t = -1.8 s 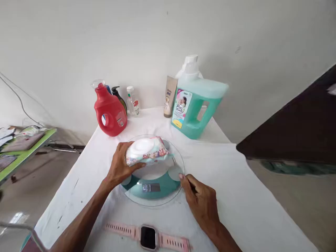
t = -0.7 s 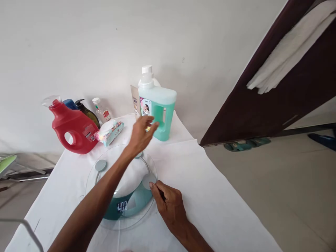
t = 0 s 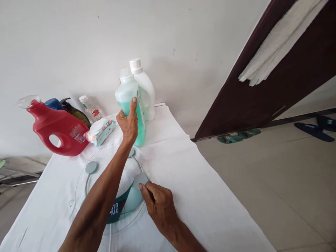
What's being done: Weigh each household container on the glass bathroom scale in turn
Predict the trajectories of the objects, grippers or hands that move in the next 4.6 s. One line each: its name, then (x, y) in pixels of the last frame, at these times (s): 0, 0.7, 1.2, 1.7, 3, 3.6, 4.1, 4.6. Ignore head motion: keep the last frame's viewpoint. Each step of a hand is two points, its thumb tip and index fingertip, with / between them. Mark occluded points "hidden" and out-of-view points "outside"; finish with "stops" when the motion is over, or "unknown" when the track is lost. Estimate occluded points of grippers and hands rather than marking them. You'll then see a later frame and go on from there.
green liquid detergent jug: (131, 111) (85, 144) (91, 148) (96, 141) (95, 147) (23, 161) (41, 154) (30, 157)
left hand: (134, 98)/(133, 116) outside/(40, 182) (9, 181)/(56, 189) unknown
right hand: (143, 185)/(151, 202) (139, 189)/(148, 204) (143, 186)/(154, 202) (156, 175)/(163, 164) (152, 179)/(159, 167) (152, 178)/(160, 167) (154, 175)/(159, 167) (131, 142)/(138, 133)

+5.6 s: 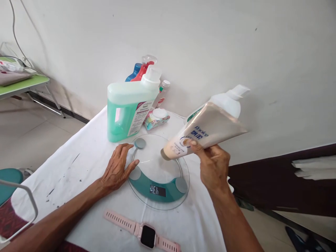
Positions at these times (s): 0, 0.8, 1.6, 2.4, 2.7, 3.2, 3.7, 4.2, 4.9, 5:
beige conditioner tube: (202, 132) (182, 143) (182, 143) (115, 132) (114, 129) (118, 131) stops
white detergent jug with green label: (223, 106) (223, 106) (223, 106) (223, 106) (223, 106) (223, 106) (224, 118) (260, 160) (207, 149) (209, 147)
left hand: (136, 159)/(135, 146) (134, 157)/(134, 148) (133, 158)/(135, 147) (163, 239)/(144, 222) (154, 206)/(143, 205) (141, 168)/(142, 152) (143, 174)/(143, 151) (145, 174)/(143, 152) (143, 170)/(140, 151) (143, 170)/(139, 151)
right hand: (191, 140)/(189, 139) (224, 183)/(204, 177) (199, 177)/(205, 165) (111, 134)/(119, 138) (112, 136)/(121, 131) (222, 119)/(243, 122) (229, 112)/(231, 120) (272, 168)/(281, 196) (245, 184)/(223, 174) (256, 196)/(230, 184)

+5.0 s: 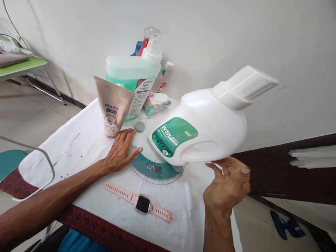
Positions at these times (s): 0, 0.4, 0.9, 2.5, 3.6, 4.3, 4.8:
beige conditioner tube: (112, 106) (112, 106) (112, 106) (112, 106) (190, 108) (189, 126) (189, 126)
white detergent jug with green label: (205, 126) (205, 126) (205, 126) (106, 119) (70, 115) stops
left hand: (140, 148)/(138, 132) (140, 146)/(136, 130) (142, 150)/(138, 132) (151, 224)/(134, 221) (148, 165)/(144, 144) (146, 162)/(144, 143) unknown
right hand: (247, 167)/(223, 160) (205, 166)/(195, 176) (201, 164)/(199, 174) (87, 134)/(104, 149) (188, 107)/(192, 120) (233, 136)/(246, 135) unknown

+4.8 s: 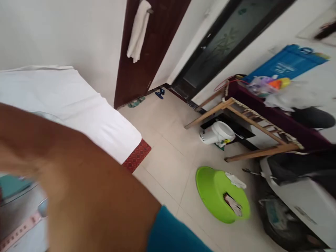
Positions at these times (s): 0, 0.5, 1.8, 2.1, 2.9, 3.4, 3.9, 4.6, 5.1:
beige conditioner tube: outside outside (14, 45) outside stops

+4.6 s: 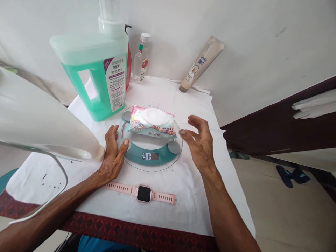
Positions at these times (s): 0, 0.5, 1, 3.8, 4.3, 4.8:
pack of wet wipes: (152, 122) (151, 119) (187, 94) hidden hidden hidden
green liquid detergent jug: (97, 72) (97, 72) (97, 72) hidden (170, 93) (171, 93)
right hand: (178, 130)/(187, 117) (153, 126)/(163, 106) (183, 92)/(194, 84) unknown

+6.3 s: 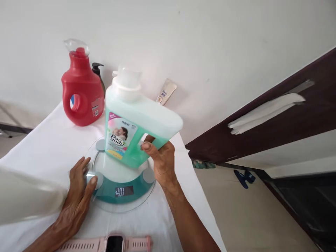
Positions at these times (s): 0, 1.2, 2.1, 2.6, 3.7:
green liquid detergent jug: (135, 125) (148, 95) stops
small clear bottle with white cap: (113, 91) (113, 91) (115, 92) (135, 107) (136, 137)
right hand: (142, 144)/(146, 147) (152, 83)/(151, 91) (108, 82)/(114, 82) (126, 96)/(132, 98) (170, 160)/(165, 159)

